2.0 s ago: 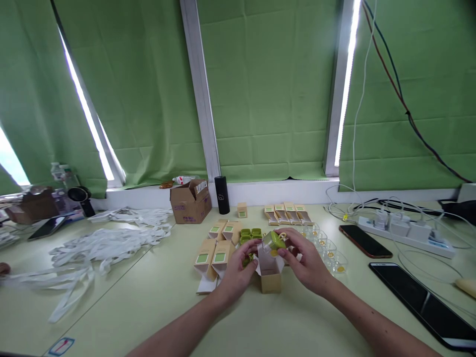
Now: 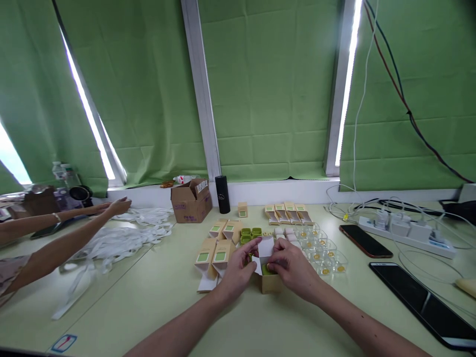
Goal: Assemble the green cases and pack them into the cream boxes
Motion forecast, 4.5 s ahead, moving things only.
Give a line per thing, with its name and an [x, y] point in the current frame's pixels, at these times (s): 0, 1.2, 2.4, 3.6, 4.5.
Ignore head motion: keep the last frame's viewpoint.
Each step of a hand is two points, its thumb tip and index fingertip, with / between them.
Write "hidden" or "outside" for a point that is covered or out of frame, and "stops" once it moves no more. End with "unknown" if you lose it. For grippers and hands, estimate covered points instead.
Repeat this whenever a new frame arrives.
left hand: [257, 266]/[262, 238] [269, 262]/[263, 241] [265, 262]/[262, 250] [261, 273]/[264, 272] [264, 278]/[266, 281]
right hand: [272, 264]/[268, 273] [274, 254]/[275, 245] [273, 259]/[272, 250] [279, 268]/[278, 273] [279, 276]/[281, 282]

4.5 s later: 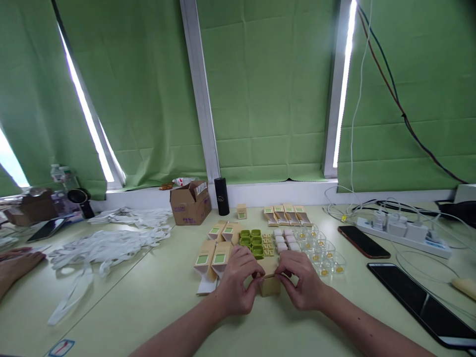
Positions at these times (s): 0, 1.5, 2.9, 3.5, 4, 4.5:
cream box: [270, 280] [269, 277] [276, 275] [252, 201] [244, 215] hidden
left hand: [263, 280]/[265, 283] [252, 264]/[260, 261] [269, 283]/[278, 261] [248, 207]/[252, 194] [246, 214]/[244, 207] unknown
right hand: [278, 277]/[280, 284] [284, 276]/[274, 264] [284, 254]/[281, 256] [281, 258]/[279, 260] [279, 261]/[276, 263] [277, 263]/[275, 264]

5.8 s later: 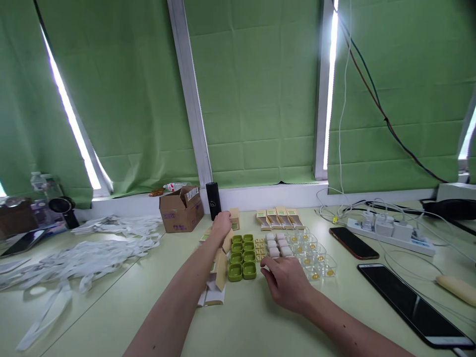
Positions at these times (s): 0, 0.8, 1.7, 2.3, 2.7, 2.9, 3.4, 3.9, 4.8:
green square lid: [249, 271] [249, 271] [251, 272] [257, 264] [260, 257] [260, 258] [258, 254] [259, 255] [261, 260]
right hand: [267, 271]/[264, 271] [267, 287]/[267, 290] [268, 281]/[265, 280] [264, 272]/[258, 256] [267, 263]/[262, 247] [266, 265]/[261, 248] [268, 264]/[264, 244] [264, 267]/[263, 249] [262, 268]/[262, 252]

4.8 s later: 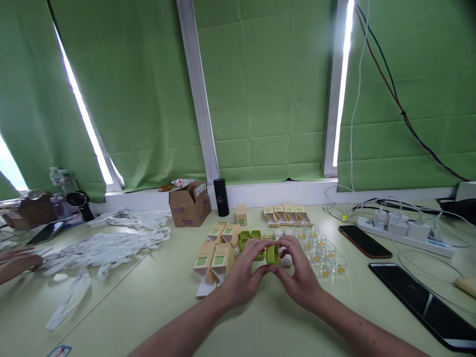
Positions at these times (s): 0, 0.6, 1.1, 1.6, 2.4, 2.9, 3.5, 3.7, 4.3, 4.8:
green square lid: [272, 255] [256, 240] [253, 240] [254, 239] [260, 245] [266, 251] [269, 256] stops
left hand: [269, 265]/[275, 245] [260, 250]/[253, 231] [259, 250]/[250, 232] [259, 250]/[250, 232] [261, 257]/[259, 237] [263, 263]/[266, 242] [265, 266]/[270, 246] [266, 267]/[271, 247] stops
right hand: [272, 262]/[273, 247] [280, 258]/[273, 259] [277, 268]/[273, 269] [278, 260]/[271, 261] [274, 257]/[270, 257] [276, 254]/[273, 251] [279, 256]/[271, 254] [278, 256]/[271, 256] [278, 256]/[271, 259] [276, 256]/[270, 261]

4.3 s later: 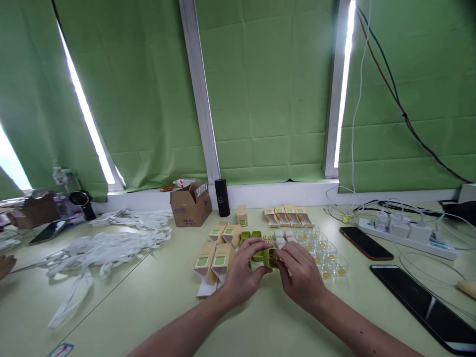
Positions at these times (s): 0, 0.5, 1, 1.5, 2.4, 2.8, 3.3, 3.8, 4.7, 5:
small cream plastic loop: [274, 258] hidden hidden hidden [263, 251] [263, 251] [263, 250] [262, 251] [265, 248] hidden
left hand: [268, 268]/[272, 248] [269, 269]/[273, 249] [269, 268]/[273, 248] [266, 262]/[267, 242] [262, 252]/[262, 257] [261, 252]/[260, 260] [261, 251]/[260, 259] [260, 250]/[259, 259] [255, 249]/[255, 243] [266, 265]/[268, 242]
right hand: [279, 257]/[271, 260] [277, 257]/[271, 261] [276, 257]/[271, 261] [279, 263]/[270, 243] [276, 259]/[271, 245] [275, 259]/[271, 246] [276, 258]/[271, 245] [276, 258]/[271, 245] stops

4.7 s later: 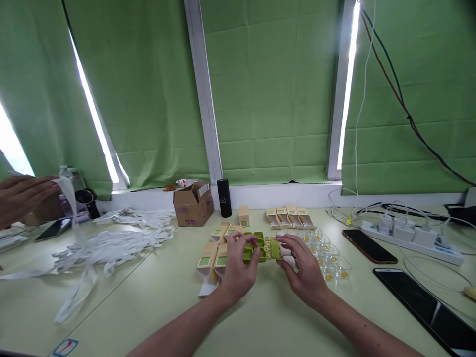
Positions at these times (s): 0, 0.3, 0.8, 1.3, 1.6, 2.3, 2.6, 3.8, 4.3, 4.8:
green square lid: [274, 250] [276, 252] [272, 254] [273, 254] [273, 254] [273, 254] [273, 252] [272, 251] [267, 248] [257, 237]
left hand: [257, 249]/[258, 243] [269, 265]/[271, 242] [267, 261]/[272, 243] [265, 261]/[270, 243] [264, 260]/[270, 243] [264, 260]/[271, 243] [266, 260]/[270, 242] [265, 261]/[267, 237] [269, 259]/[267, 239] [259, 245]/[254, 228]
right hand: [282, 257]/[277, 240] [283, 261]/[274, 242] [281, 263]/[270, 252] [280, 261]/[267, 251] [280, 262]/[269, 253] [281, 261]/[269, 253] [281, 261]/[268, 251] [278, 258]/[273, 243] [286, 247]/[279, 241] [292, 258]/[287, 255]

